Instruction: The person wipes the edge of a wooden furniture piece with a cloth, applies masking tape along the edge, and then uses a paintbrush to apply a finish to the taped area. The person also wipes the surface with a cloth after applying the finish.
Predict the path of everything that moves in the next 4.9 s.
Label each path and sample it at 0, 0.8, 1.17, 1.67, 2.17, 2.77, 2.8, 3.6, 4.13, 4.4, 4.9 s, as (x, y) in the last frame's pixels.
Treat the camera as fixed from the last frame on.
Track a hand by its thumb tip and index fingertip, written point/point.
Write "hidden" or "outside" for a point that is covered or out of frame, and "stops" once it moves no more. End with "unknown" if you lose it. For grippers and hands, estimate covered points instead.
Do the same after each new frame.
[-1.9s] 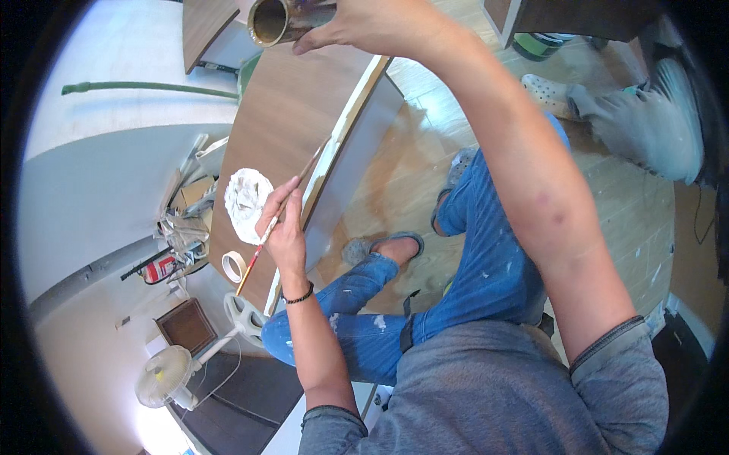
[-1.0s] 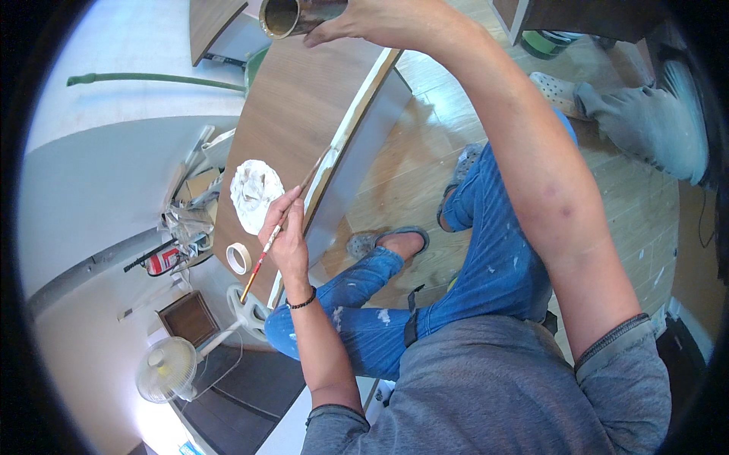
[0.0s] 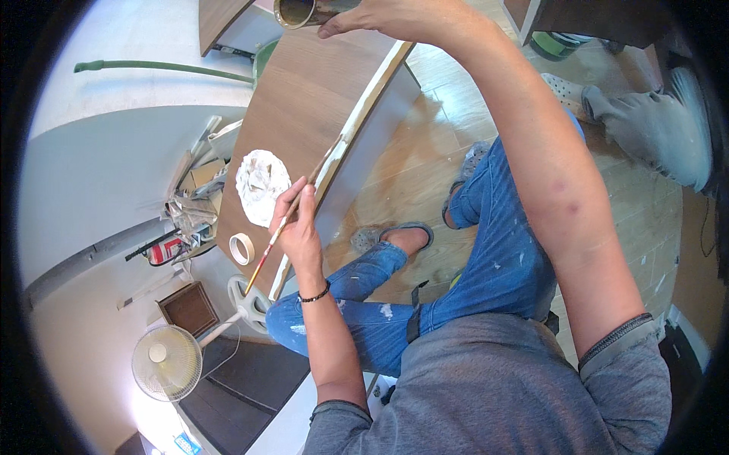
thin red-handled paintbrush: (289, 212) (281, 224) (292, 215) (278, 232) (304, 218) (309, 175) (308, 171) (357, 97) (339, 124) (332, 137) (308, 180)
small metal can of finish: (312, 8) (314, 10) (315, 10) (308, 21) (338, 1) outside outside outside outside outside outside
left hand: (306, 189)/(304, 180) (291, 199)/(296, 199) (309, 183)/(313, 185) (292, 200)/(296, 195) (313, 188)/(316, 181) (321, 147)/(319, 143) (321, 143)/(320, 139) (381, 73)/(378, 71) (362, 97)/(363, 95) (355, 109)/(355, 106) (332, 147)/(333, 144)
right hand: (330, 30)/outside (332, 33)/outside (331, 31)/outside (327, 45)/(307, 3) (338, 32)/outside outside outside outside outside outside outside

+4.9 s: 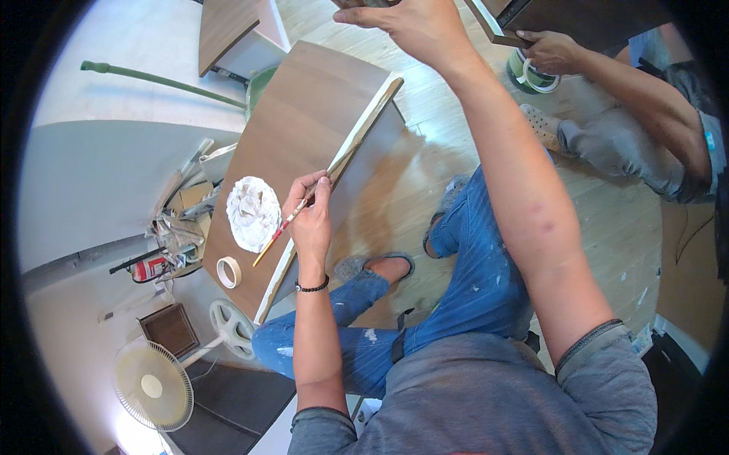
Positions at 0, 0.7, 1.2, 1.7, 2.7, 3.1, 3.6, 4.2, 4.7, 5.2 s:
thin red-handled paintbrush: (298, 208) (281, 243) (284, 248) (277, 252) (269, 266) (271, 275) (241, 326) (272, 328) (271, 450) (354, 391)
small metal can of finish: (359, 2) hidden hidden hidden hidden (338, 30) (290, 175) (290, 264) (237, 388) (346, 367)
left hand: (322, 178)/(323, 175) (297, 221)/(299, 217) (300, 221)/(302, 215) (292, 228)/(294, 224) (279, 246)/(281, 241) (280, 254)/(282, 249) (246, 309)/(234, 306) (313, 272)/(263, 257) (250, 381)/(225, 387) (346, 360)/(342, 365)
right hand: (340, 15)/outside (341, 19)/outside (337, 21)/outside (335, 23)/outside (334, 26)/outside (333, 50)/(335, 14) (310, 183)/(267, 160) (313, 271)/(277, 245) (261, 282)/(233, 269) (258, 197)/(241, 189)

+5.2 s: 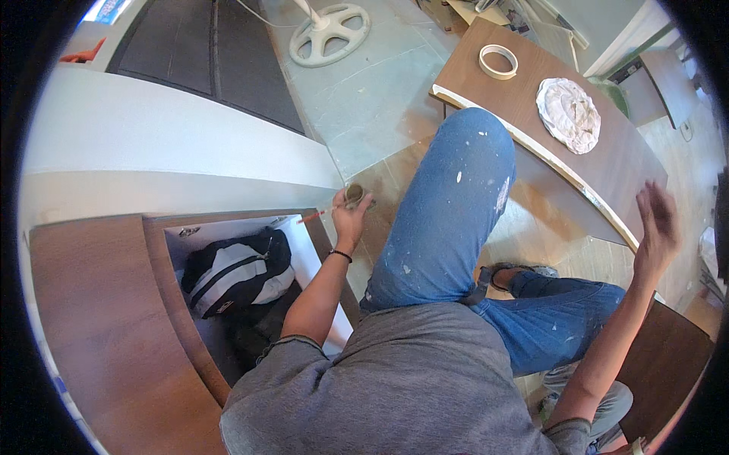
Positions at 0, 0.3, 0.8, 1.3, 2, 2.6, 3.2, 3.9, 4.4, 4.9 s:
thin red-handled paintbrush: (322, 212) (304, 236) hidden hidden hidden hidden hidden hidden hidden hidden
small metal can of finish: (354, 196) (327, 218) (318, 211) hidden hidden hidden hidden hidden hidden hidden
stained white cloth: (568, 115) (568, 115) (568, 115) (568, 115) (550, 112) (560, 111) (635, 246) (572, 254) (600, 251) (613, 249)
left hand: (368, 196)/(353, 189) (346, 214)/(346, 212) (337, 204)/(332, 206) (379, 179)/(384, 178) (551, 129)/(546, 80) (558, 110)/(561, 96) (639, 248)/(648, 232) (601, 222)/(605, 211) (578, 124)/(585, 105) (568, 131)/(576, 109)
right hand: (644, 198)/(650, 184) (601, 265)/(604, 250) (557, 284)/(550, 264) (559, 276)/(562, 260) (574, 271)/(578, 260) (591, 284)/(598, 273) (651, 279)/(643, 242) (593, 257)/(589, 248) (614, 259)/(610, 260) (626, 256)/(620, 256)

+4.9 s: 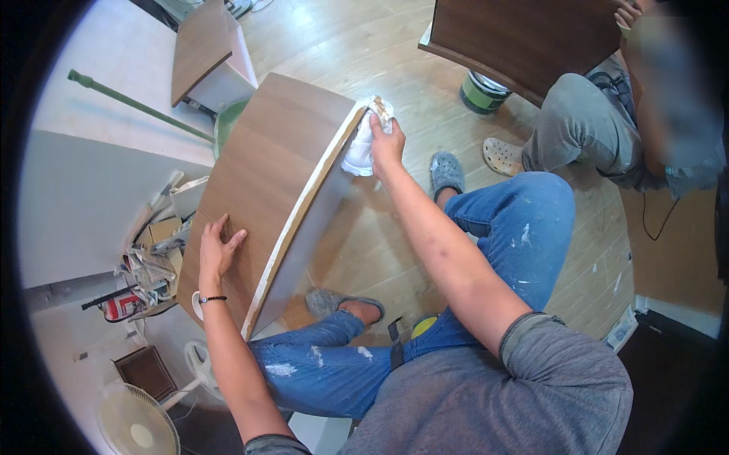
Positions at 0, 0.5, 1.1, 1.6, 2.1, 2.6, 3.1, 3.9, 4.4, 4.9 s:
stained white cloth: (367, 136) (365, 141) (357, 162) (344, 191) (335, 206) (313, 247) (326, 265) (224, 363) (272, 342) (264, 334)
left hand: (243, 234)/(225, 216) (247, 235)/(224, 216) (251, 232)/(226, 212) (252, 230)/(227, 209) (253, 230)/(228, 208) (254, 230)/(228, 209) (236, 216)/(219, 206) (209, 374)/(201, 349) (258, 355)/(257, 356) (250, 343)/(253, 345)
right hand: (373, 114)/(380, 114) (363, 120)/(375, 116) (351, 142)/(361, 134) (335, 174)/(339, 168) (325, 197)/(329, 191) (307, 245)/(307, 239) (310, 251)/(302, 250) (231, 152)/(226, 131) (445, 103)/(445, 97) (480, 97)/(478, 92)

